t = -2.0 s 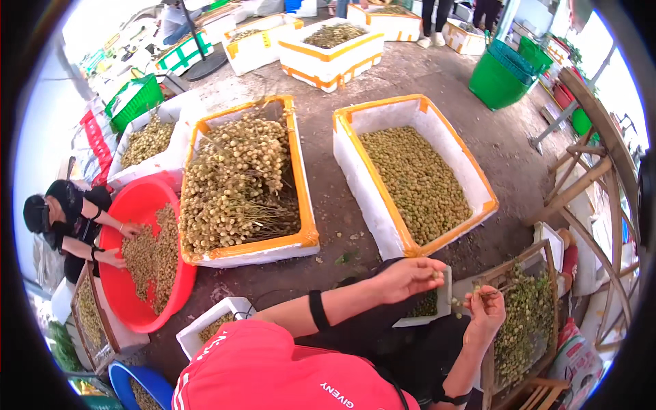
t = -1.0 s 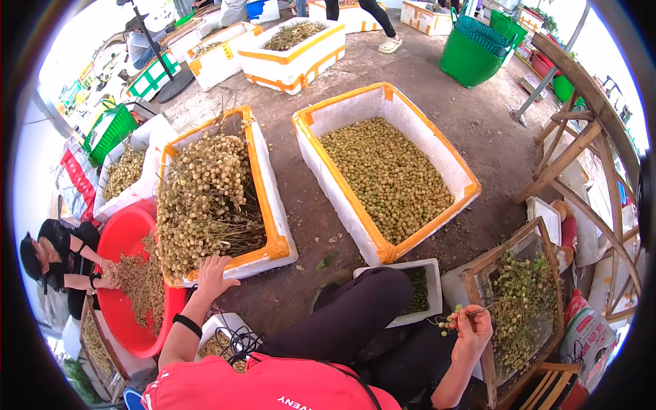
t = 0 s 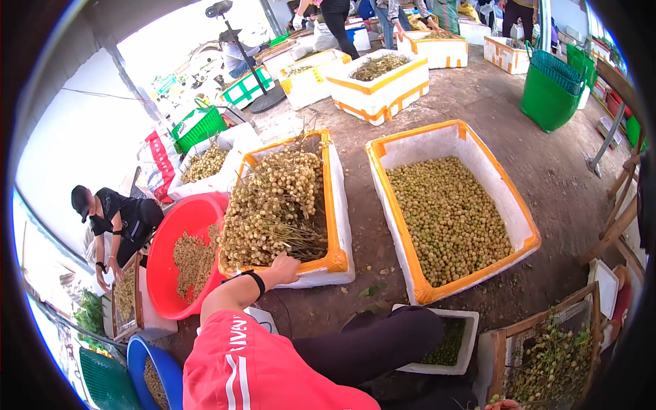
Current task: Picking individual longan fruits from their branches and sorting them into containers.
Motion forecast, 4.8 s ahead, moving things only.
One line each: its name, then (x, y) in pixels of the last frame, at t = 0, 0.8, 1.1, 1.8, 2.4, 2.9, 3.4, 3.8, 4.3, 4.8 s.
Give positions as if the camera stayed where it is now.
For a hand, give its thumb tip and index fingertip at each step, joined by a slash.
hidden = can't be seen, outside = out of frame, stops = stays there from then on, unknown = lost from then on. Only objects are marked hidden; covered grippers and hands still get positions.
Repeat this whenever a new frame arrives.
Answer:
orange-taped foam box of longan branches: (284, 212) (308, 240) (303, 232) stops
small sprig of green longans: (494, 402) (475, 375) (458, 373) (440, 389) (432, 398) (438, 400) (443, 403) (448, 394) (450, 392) (458, 392)
left hand: (296, 280)/(293, 268) (366, 325)/(374, 312) (441, 359)/(447, 359) (449, 362)/(460, 366) (445, 375)/(452, 374) (443, 383)/(452, 381) (442, 353)/(453, 357) (448, 356)/(455, 359) (446, 356)/(445, 359) (437, 348)/(450, 345)
right hand: (501, 405)/(502, 400) (510, 383)/(512, 378) (488, 384)/(491, 377) (460, 408)/(460, 404) outside/(461, 407) outside outside/(472, 408) (481, 401)/(480, 398) (485, 389)/(483, 386) (490, 394)/(490, 390)

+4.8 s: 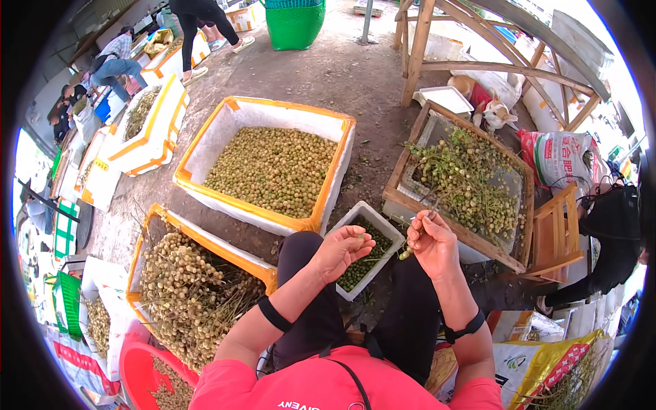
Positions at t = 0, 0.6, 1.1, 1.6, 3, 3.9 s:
left hand: (359, 242)/(365, 231) (388, 250)/(392, 238) (395, 243)/(400, 238) (393, 244)/(394, 238) (319, 184)/(323, 181) (424, 150)/(427, 143)
right hand: (428, 218)/(425, 217) (424, 218)/(422, 213) (427, 222)/(426, 216) (425, 231)/(422, 227) (485, 167)/(486, 160) (488, 153)/(491, 140)

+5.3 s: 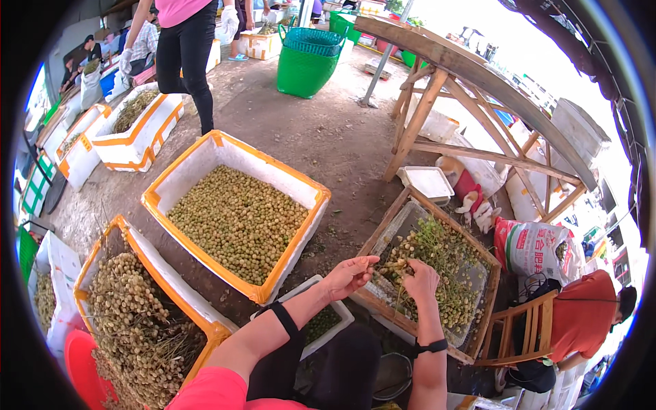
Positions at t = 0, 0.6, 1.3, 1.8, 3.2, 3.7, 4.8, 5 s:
handful of picked longans: hidden hidden hidden (371, 280) (359, 275) (308, 282) hidden hidden
left hand: (364, 259)/(375, 260) (390, 263)/(392, 275) (392, 266)/(390, 280) (373, 267)/(381, 275) (356, 260)/(370, 263) (310, 267)/(319, 270) (409, 266)/(411, 260) (407, 268)/(409, 262)
right hand: (409, 274)/(408, 263) (416, 265)/(414, 252) (392, 273)/(389, 269) (400, 277)/(398, 279) (428, 270)/(429, 269) (430, 259)/(430, 256) (424, 268)/(436, 259) (431, 267)/(436, 264)

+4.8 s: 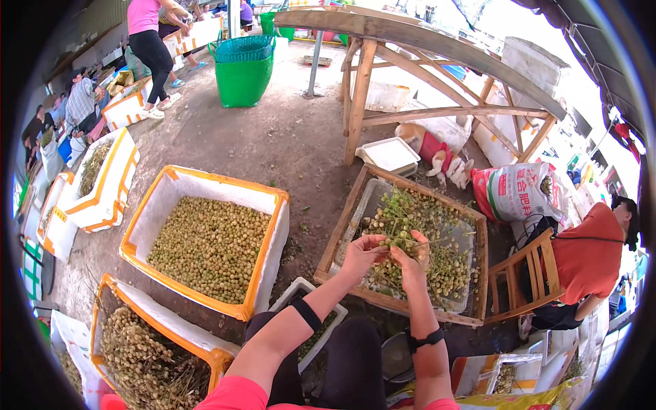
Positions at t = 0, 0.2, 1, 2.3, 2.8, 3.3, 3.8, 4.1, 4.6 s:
leafy bunch of longan branches: (402, 242) (400, 242) (403, 248) (397, 249) (395, 250) (393, 259) (389, 260) (398, 261) (392, 262)
handful of picked longans: hidden hidden hidden hidden hidden (366, 260) (342, 258) (327, 256) (222, 254)
left hand: (384, 246)/(384, 239) (382, 249)/(383, 243) (388, 252)/(391, 251) (384, 261)/(383, 258) (382, 263)/(380, 260) (373, 253)/(375, 249) (375, 260)/(376, 252) (319, 252)/(329, 243) (208, 243)/(225, 237)
right hand: (399, 245)/(411, 233) (407, 242)/(413, 237) (411, 244)/(416, 237) (394, 250)/(402, 242) (391, 250)/(399, 246) (397, 254)/(401, 250) (386, 262)/(389, 257) (394, 251)/(398, 249) (396, 251)/(396, 252)

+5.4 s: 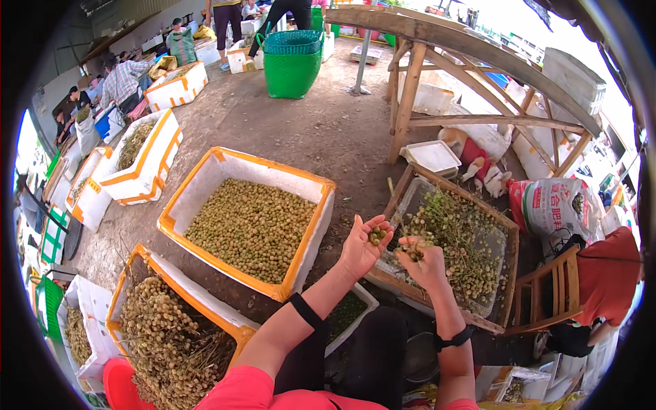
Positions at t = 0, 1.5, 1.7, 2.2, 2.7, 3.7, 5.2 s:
leafy bunch of longan branches: (412, 249) (426, 261) (432, 258) (456, 269) (444, 264) (448, 258) (422, 256)
left hand: (354, 218)/(378, 219) (413, 260)/(417, 253) (410, 260)/(411, 253) (416, 262)/(419, 264) (418, 265)/(420, 266) (421, 252)/(424, 251) (415, 242)/(419, 242)
right hand: (404, 253)/(409, 244) (425, 257)/(427, 249) (428, 257)/(431, 248) (481, 250)/(463, 252) (457, 253)/(451, 244) (453, 247)/(452, 246) (417, 263)/(417, 260)

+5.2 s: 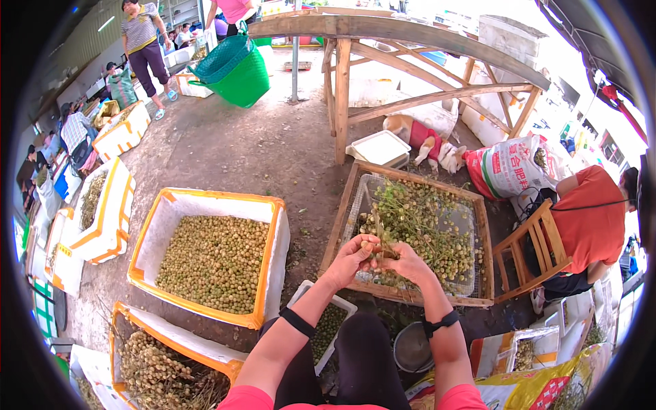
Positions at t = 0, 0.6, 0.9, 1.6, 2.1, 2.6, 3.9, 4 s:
leafy bunch of longan branches: (383, 254) (388, 260) (390, 255) (381, 248) (366, 249) (370, 240) (390, 274) (389, 274)
handful of picked longans: hidden (365, 262) (325, 267) (239, 285) hidden hidden hidden hidden
left hand: (371, 243)/(376, 241) (366, 247)/(373, 243) (316, 250)/(329, 246) (228, 276)/(238, 269) (321, 262)/(318, 247) (339, 257)/(342, 246) (326, 302)/(325, 290) (333, 300)/(331, 288)
right hand: (380, 262)/(380, 259) (383, 267)/(380, 263) (382, 257)/(384, 257) (372, 245)/(375, 239) (359, 251)/(360, 252) (375, 251)/(374, 247) (393, 255)/(389, 257) (390, 256)/(387, 258)

